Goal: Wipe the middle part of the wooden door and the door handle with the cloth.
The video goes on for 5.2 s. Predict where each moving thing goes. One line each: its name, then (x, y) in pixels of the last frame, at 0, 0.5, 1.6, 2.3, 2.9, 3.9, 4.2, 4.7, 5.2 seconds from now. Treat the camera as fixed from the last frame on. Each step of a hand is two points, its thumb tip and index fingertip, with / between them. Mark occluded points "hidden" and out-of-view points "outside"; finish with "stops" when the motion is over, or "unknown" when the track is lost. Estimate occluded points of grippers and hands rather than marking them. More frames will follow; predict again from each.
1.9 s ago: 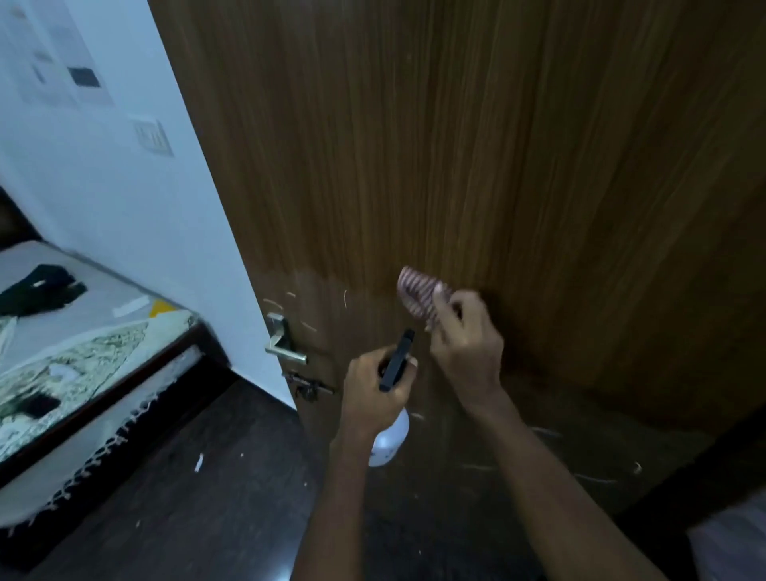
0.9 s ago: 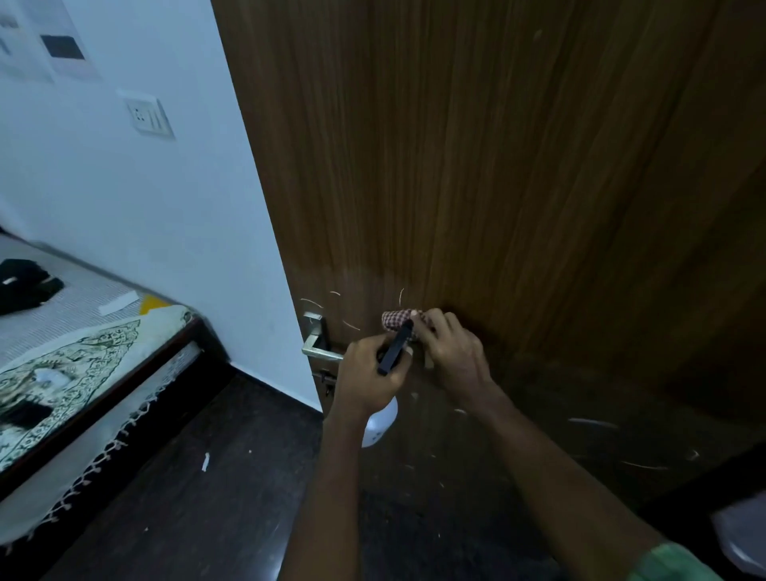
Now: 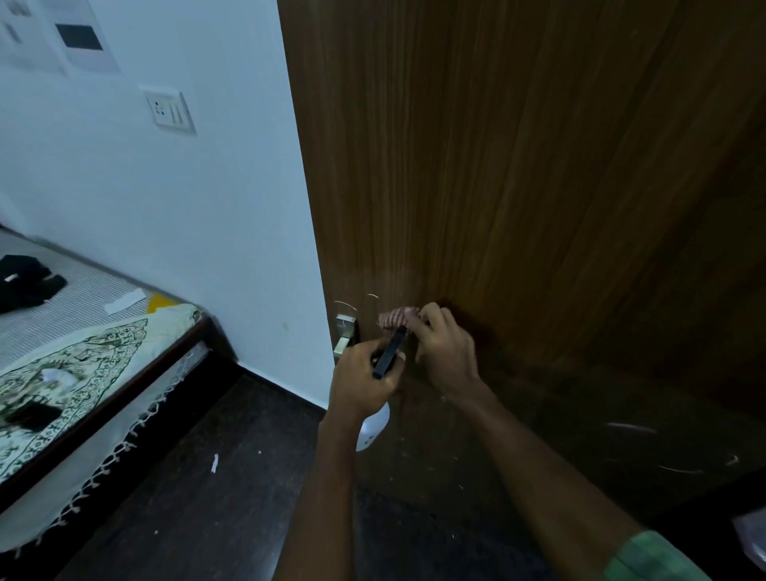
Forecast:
white spray bottle with black nozzle: (376, 403) (354, 396) (319, 388) (301, 377) (279, 375) (284, 392) (288, 385) (291, 389) (294, 424)
red and white checkered cloth: (400, 319) (383, 280) (330, 305) (337, 264) (315, 304) (341, 337) (343, 332) (343, 339) (409, 367)
left hand: (399, 353)/(395, 363) (379, 350)/(375, 357) (337, 338)/(327, 358) (327, 341)/(313, 355) (303, 331)/(295, 347) (312, 355)/(304, 365) (318, 352)/(312, 358) (324, 364)/(325, 367) (339, 391)/(341, 391)
right hand: (420, 333)/(413, 310) (404, 293)/(404, 271) (357, 318)/(344, 291) (361, 279)/(357, 256) (337, 316)/(319, 294) (362, 345)/(362, 332) (360, 343)/(359, 331) (370, 342)/(358, 325) (414, 379)/(415, 370)

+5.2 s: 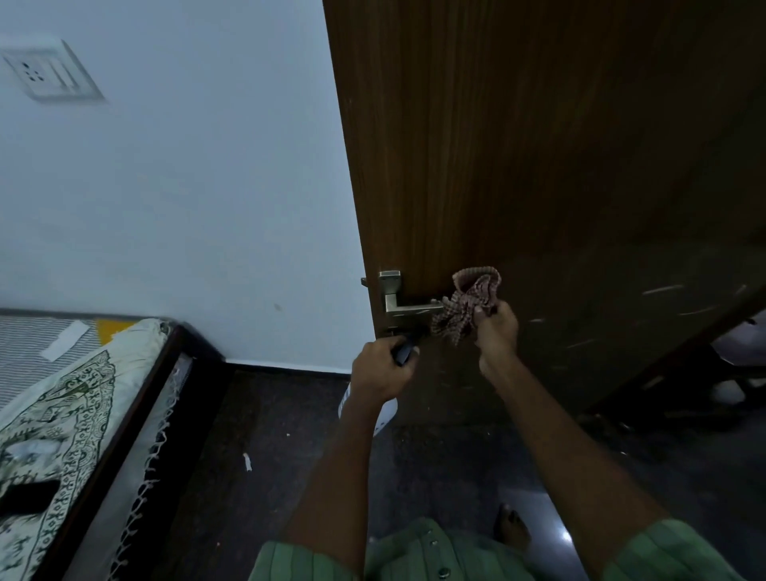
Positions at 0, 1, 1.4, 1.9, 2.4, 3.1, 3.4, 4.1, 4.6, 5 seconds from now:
white spray bottle with black nozzle: (381, 395) (386, 386) (378, 381) (375, 378) (366, 372) (368, 376) (387, 380) (362, 356) (356, 359) (344, 367)
red and white checkered cloth: (468, 302) (420, 318) (415, 321) (440, 312) (423, 316) (422, 322) (426, 327) (405, 322) (401, 321) (413, 324)
left hand: (417, 348)/(411, 347) (405, 339)/(400, 348) (395, 334)/(390, 348) (389, 331)/(388, 341) (385, 325)/(381, 334) (385, 326)/(383, 336) (398, 328)/(397, 342) (374, 306)/(375, 319) (374, 310)/(375, 319) (360, 312)/(360, 328)
right hand: (476, 311)/(476, 303) (442, 323)/(419, 309) (435, 321)/(418, 310) (419, 297)/(432, 310) (407, 302)/(422, 314) (419, 312)/(429, 314) (421, 311)/(438, 326) (382, 317)/(383, 322) (382, 318)/(379, 323) (425, 316)/(428, 314)

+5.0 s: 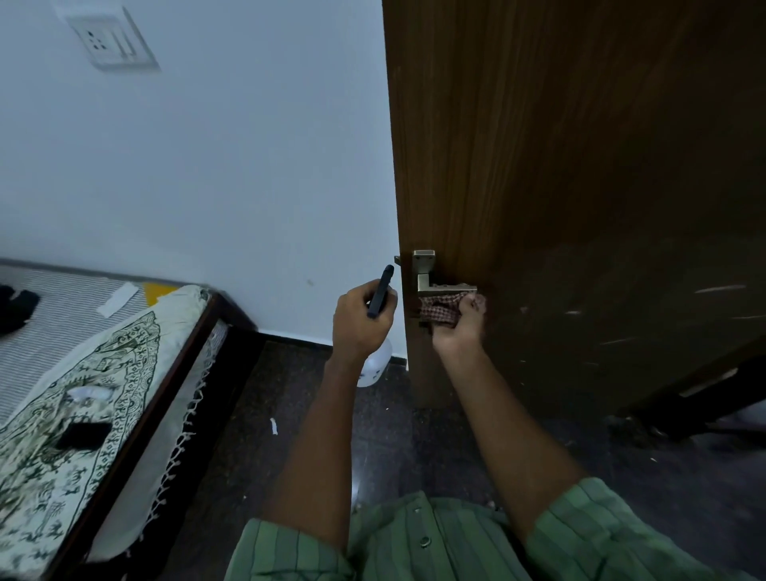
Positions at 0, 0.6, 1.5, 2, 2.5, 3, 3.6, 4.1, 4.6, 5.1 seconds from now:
white spray bottle with black nozzle: (375, 341) (367, 350) (351, 344) (361, 328) (388, 330) (385, 326) (351, 327) (341, 336) (338, 343) (377, 330)
red and white checkered cloth: (444, 307) (424, 304) (395, 286) (433, 243) (429, 264) (435, 287) (396, 300) (383, 266) (388, 312) (433, 307)
left hand: (394, 289)/(392, 305) (386, 294)/(385, 308) (370, 291)/(369, 307) (372, 275)/(370, 293) (407, 275)/(405, 286) (397, 275)/(398, 284) (368, 280)/(368, 291) (356, 290)/(356, 304) (342, 294)/(344, 308) (390, 282)/(390, 290)
right hand: (457, 299)/(460, 297) (436, 302)/(432, 297) (418, 297)/(401, 293) (411, 265)/(422, 252) (424, 289)/(423, 277) (423, 315)/(426, 297) (412, 305)/(394, 296) (385, 271)/(386, 256) (402, 319)/(401, 307) (454, 300)/(443, 302)

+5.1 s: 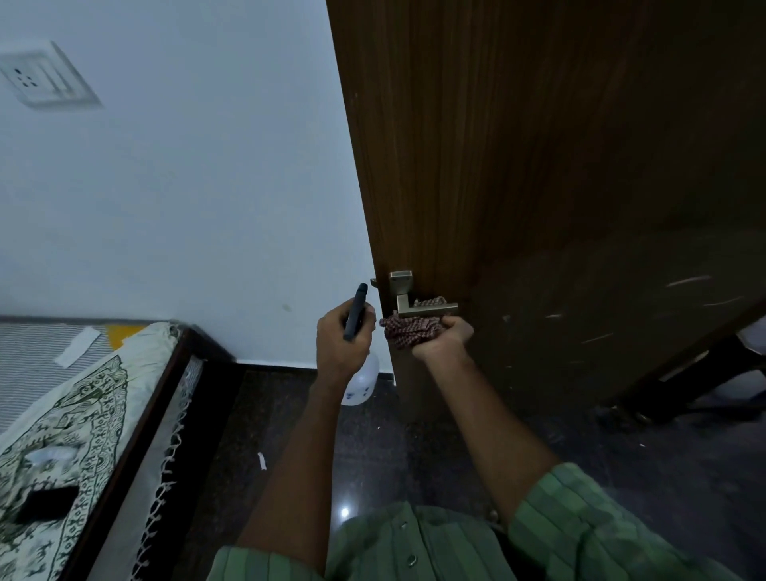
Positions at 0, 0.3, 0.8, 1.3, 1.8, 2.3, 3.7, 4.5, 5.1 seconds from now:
white spray bottle with black nozzle: (359, 359) (381, 352) (413, 369) (442, 380) (438, 363) (464, 375) (517, 342) (564, 323) (611, 318)
red and white checkered cloth: (415, 327) (429, 317) (445, 324) (474, 288) (480, 286) (544, 290) (547, 247) (646, 223) (631, 250)
left hand: (368, 308)/(369, 315) (394, 299)/(394, 314) (426, 312)/(426, 325) (451, 324)/(452, 338) (456, 311)/(453, 313) (487, 328)/(485, 331) (517, 288)/(512, 301) (572, 265)/(562, 283) (628, 264)/(614, 287)
right hand: (436, 318)/(425, 320) (456, 313)/(438, 307) (467, 321)/(445, 310) (474, 283)/(478, 278) (472, 288)/(486, 279) (543, 277)/(558, 283) (570, 280)/(542, 252) (646, 262)/(635, 227) (630, 285)/(608, 265)

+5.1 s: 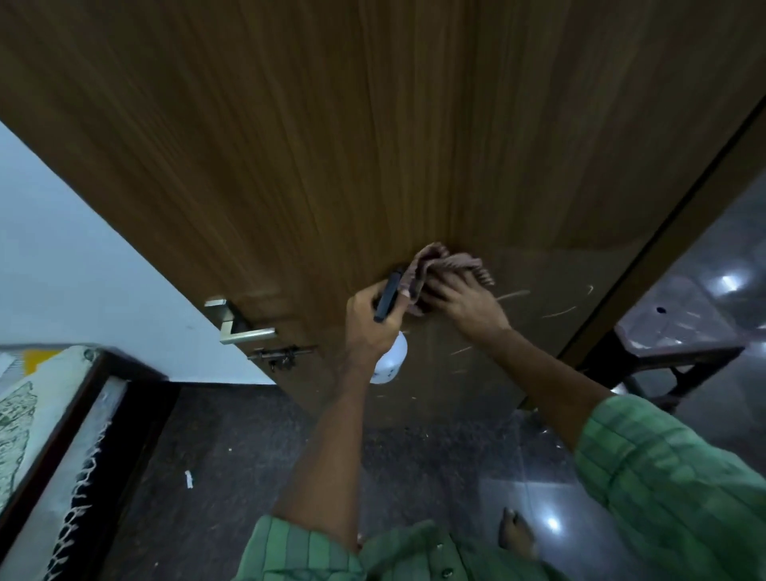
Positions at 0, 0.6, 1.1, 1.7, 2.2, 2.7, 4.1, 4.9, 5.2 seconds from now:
white spray bottle with black nozzle: (387, 341) (461, 324) (467, 312) (497, 310) (520, 302) (523, 301) (501, 346) (336, 409) (257, 422)
red and white checkered cloth: (440, 270) (494, 271) (522, 241) (524, 255) (544, 272) (591, 252) (569, 301) (485, 266) (348, 301)
left hand: (401, 289)/(391, 311) (471, 270)/(465, 287) (478, 255)/(472, 273) (509, 256)/(505, 276) (535, 249)/(529, 268) (538, 250)/(535, 267) (507, 291)/(502, 309) (331, 346)/(333, 369) (253, 366)/(259, 389)
right hand: (443, 303)/(421, 285) (503, 298)/(480, 283) (525, 279)/(506, 254) (522, 299)/(494, 277) (553, 308)/(528, 283) (584, 287)/(579, 258) (576, 305)/(569, 288) (468, 262)/(492, 265) (341, 317)/(353, 306)

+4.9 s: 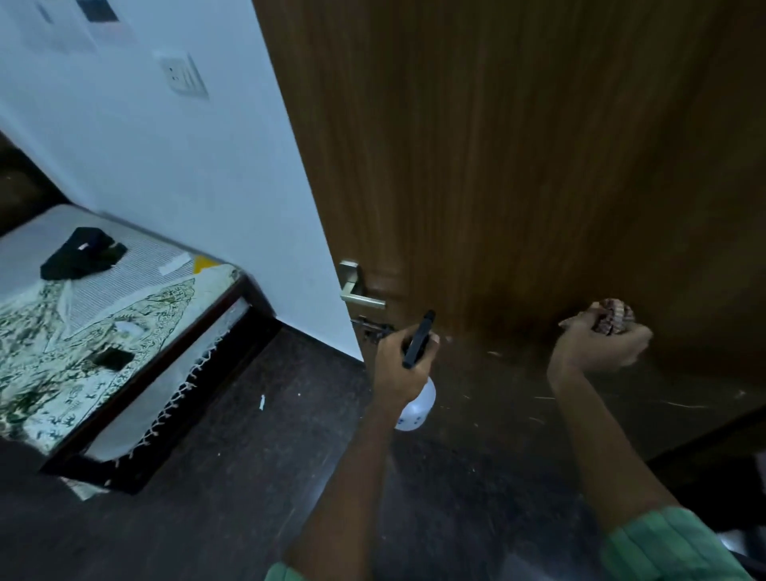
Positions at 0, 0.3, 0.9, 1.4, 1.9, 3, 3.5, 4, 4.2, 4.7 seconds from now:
white spray bottle with black nozzle: (415, 386) (347, 368) (323, 368) (333, 355) (335, 359) (320, 365) (330, 379) (338, 364) (341, 368) (342, 373)
red and white checkered cloth: (609, 317) (458, 301) (367, 297) (370, 305) (386, 308) (365, 317) (361, 320) (366, 318) (388, 337) (419, 348)
left hand: (431, 331)/(424, 352) (361, 323)/(358, 343) (338, 326)/(338, 340) (346, 318)/(348, 330) (342, 328)/(346, 338) (329, 339)/(333, 346) (339, 351)/(340, 363) (340, 335)/(344, 344) (345, 341)/(348, 349) (349, 345)/(352, 354)
right hand: (592, 307)/(618, 320) (445, 313)/(460, 306) (372, 308)/(372, 290) (368, 307)/(368, 297) (400, 308)/(410, 295) (375, 321)/(368, 311) (367, 337)/(352, 333) (361, 336)/(353, 332) (389, 349)/(379, 341) (417, 351)/(411, 343)

